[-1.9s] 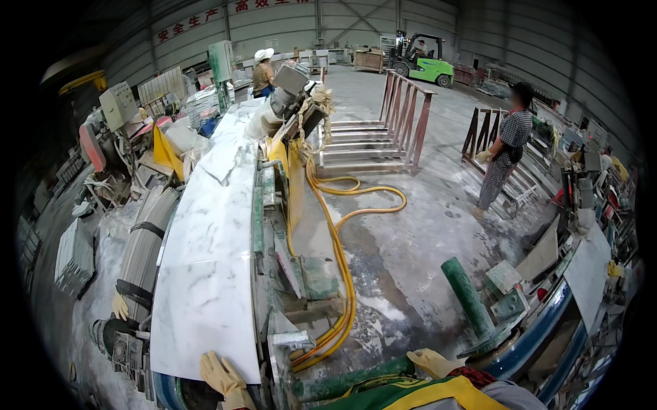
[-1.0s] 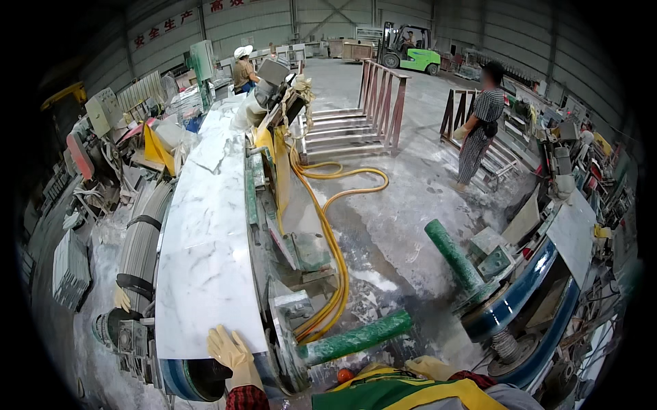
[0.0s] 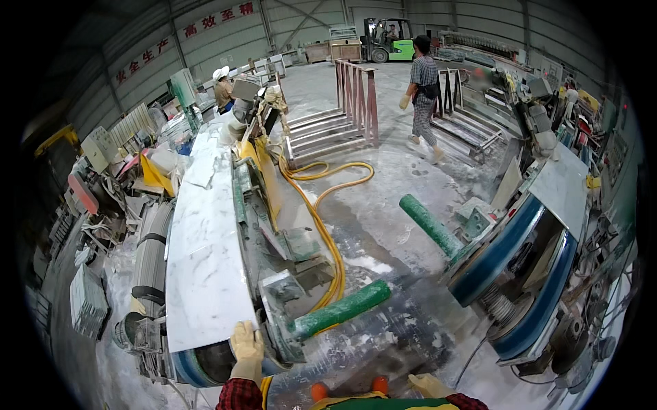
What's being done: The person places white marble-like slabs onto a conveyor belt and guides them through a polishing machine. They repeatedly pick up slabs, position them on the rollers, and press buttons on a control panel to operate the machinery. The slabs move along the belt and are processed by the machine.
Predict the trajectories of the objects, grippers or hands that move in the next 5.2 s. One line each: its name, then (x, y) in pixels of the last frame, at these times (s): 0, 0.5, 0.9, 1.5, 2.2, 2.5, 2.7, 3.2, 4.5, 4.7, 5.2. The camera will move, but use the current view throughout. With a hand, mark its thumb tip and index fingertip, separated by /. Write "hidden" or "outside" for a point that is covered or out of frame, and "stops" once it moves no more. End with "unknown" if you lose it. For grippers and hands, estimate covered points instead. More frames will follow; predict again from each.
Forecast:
white marble slab: (208, 292) (207, 298) (211, 308) (211, 309) (215, 329) (215, 327) (213, 327) (217, 336) (233, 338) (235, 340) (232, 346)
left hand: (258, 333)/(247, 323) (222, 346)/(219, 333) (197, 350)/(188, 335) (212, 354)/(209, 339) (223, 384)/(224, 372) (223, 386)/(227, 375) (225, 387)/(228, 376) (227, 392)/(228, 378) (187, 323)/(176, 313) (191, 353)/(178, 342) (187, 395)/(180, 379)
right hand: (410, 378)/(410, 384) (270, 366)/(272, 371) (239, 353)/(242, 361) (234, 347)/(239, 347) (300, 379)/(311, 366) (269, 356)/(276, 334) (251, 307)/(256, 285) (278, 372)/(275, 350) (305, 383)/(310, 384) (315, 387)/(319, 387) (302, 396)/(313, 392)

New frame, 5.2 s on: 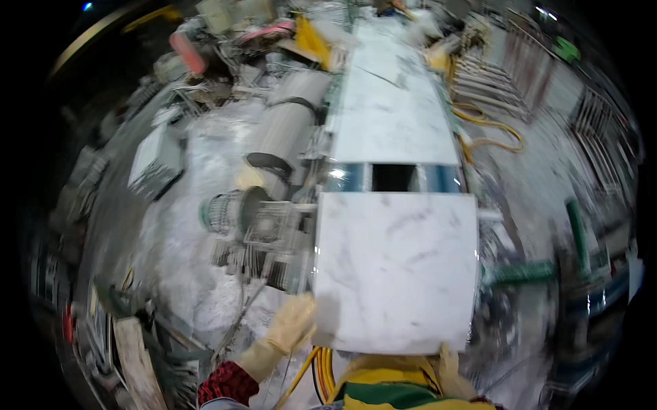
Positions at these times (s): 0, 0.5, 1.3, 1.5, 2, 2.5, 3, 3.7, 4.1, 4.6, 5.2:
white marble slab: (396, 271) (409, 270) (573, 302) (586, 323) (567, 357) (593, 334) (607, 321) (619, 316) (615, 318) (620, 310) (622, 308)
left hand: (314, 326)/(315, 303) (385, 210)/(367, 196) (511, 234)/(490, 243) (542, 260)/(529, 269) (555, 296)/(544, 297) (574, 292)/(576, 287) (584, 287)/(575, 295) (592, 290)/(581, 299) (589, 294)/(580, 303) (597, 289)/(593, 294) (601, 285)/(597, 289)
right hand: (433, 348)/(436, 344) (418, 349)/(408, 348) (562, 338)/(560, 333) (585, 349)/(584, 345) (564, 379)/(556, 384) (569, 385)/(567, 383) (539, 401)/(533, 397) (577, 377)/(566, 378) (569, 375)/(565, 370) (584, 361)/(582, 358) (587, 359)/(586, 356)

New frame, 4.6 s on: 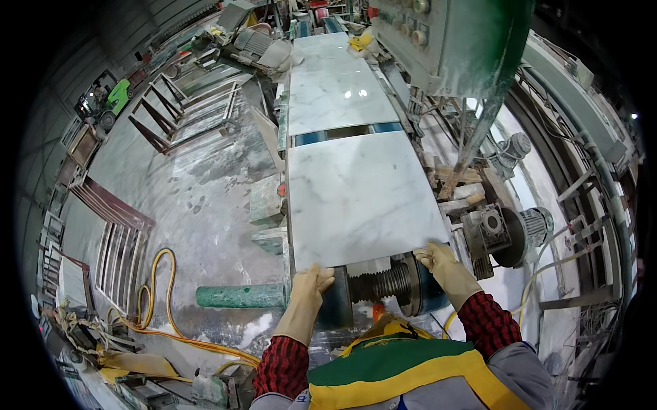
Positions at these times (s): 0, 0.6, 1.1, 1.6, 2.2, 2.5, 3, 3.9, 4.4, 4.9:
white marble slab: (361, 195) (359, 180) (358, 179) (350, 175) stops
left hand: (315, 265)/(322, 269) (311, 244)/(316, 250) (305, 242)/(313, 247) (345, 297)/(353, 307) (256, 363)/(268, 358) outside outside outside outside outside
right hand: (427, 243)/(420, 247) (424, 227)/(419, 229) (422, 226)/(415, 230) (433, 245)/(422, 252) (391, 272)/(371, 286) (331, 319)/(328, 340) (363, 376)/(377, 384) outside outside outside

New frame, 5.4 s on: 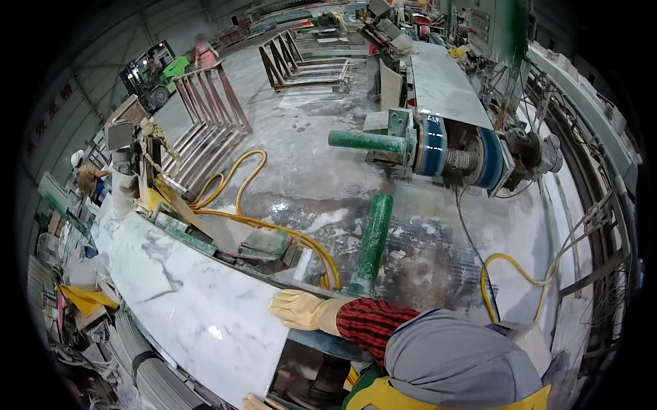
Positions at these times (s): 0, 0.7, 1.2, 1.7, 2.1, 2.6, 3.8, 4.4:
white marble slab: (221, 330) (224, 337) (225, 338) (231, 335) (231, 338) (236, 334) hidden hidden
left hand: (267, 398)/(249, 395) (272, 403)/(254, 400) (274, 403)/(256, 400) (277, 406)/(260, 403) (280, 407)/(262, 402) (277, 408)/(263, 404) (427, 86)/(425, 85) (469, 34)/(465, 34)
right hand: (286, 323)/(274, 312) (287, 322)/(279, 314) (291, 323)/(280, 314) (293, 325)/(284, 315) (294, 322)/(283, 314) (447, 286)/(445, 279) (510, 48)/(512, 39) (507, 22)/(509, 12)

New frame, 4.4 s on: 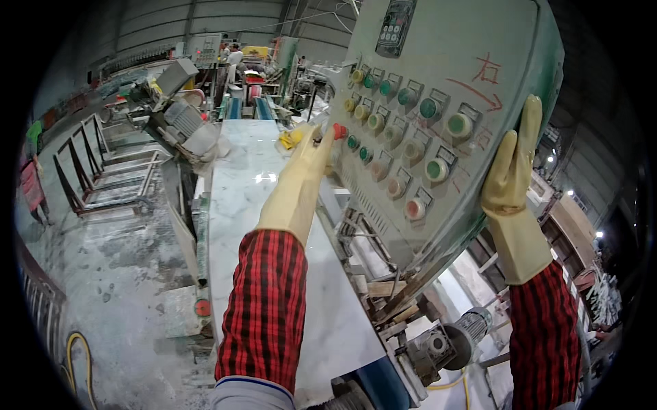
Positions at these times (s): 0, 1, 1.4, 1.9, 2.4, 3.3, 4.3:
left hand: (329, 131)/(318, 126) (355, 129)/(352, 105) (364, 139)/(366, 111) (410, 212)/(422, 165) (419, 207)/(434, 158) outside unknown
right hand: (507, 135)/(526, 102) (505, 138)/(521, 106) (506, 135)/(521, 100) (501, 131)/(520, 103) (504, 130)/(520, 104) (502, 127)/(519, 104) outside

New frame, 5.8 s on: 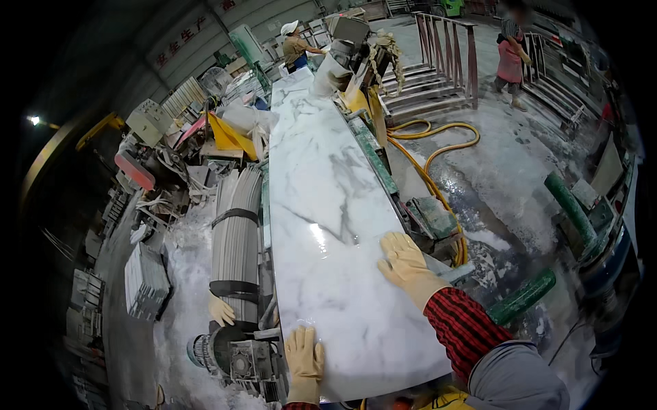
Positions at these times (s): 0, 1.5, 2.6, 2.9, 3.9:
white marble slab: (354, 318) (357, 349) (353, 342) (357, 345) (355, 360)
left hand: (321, 346)/(310, 329) (327, 347)/(316, 332) (337, 324)/(329, 307) (336, 325)/(328, 308) (349, 406)/(345, 390)
right hand: (383, 263)/(385, 241) (447, 383)/(458, 368) (431, 337)/(439, 316) (447, 375)/(459, 354) (424, 386)/(424, 392)

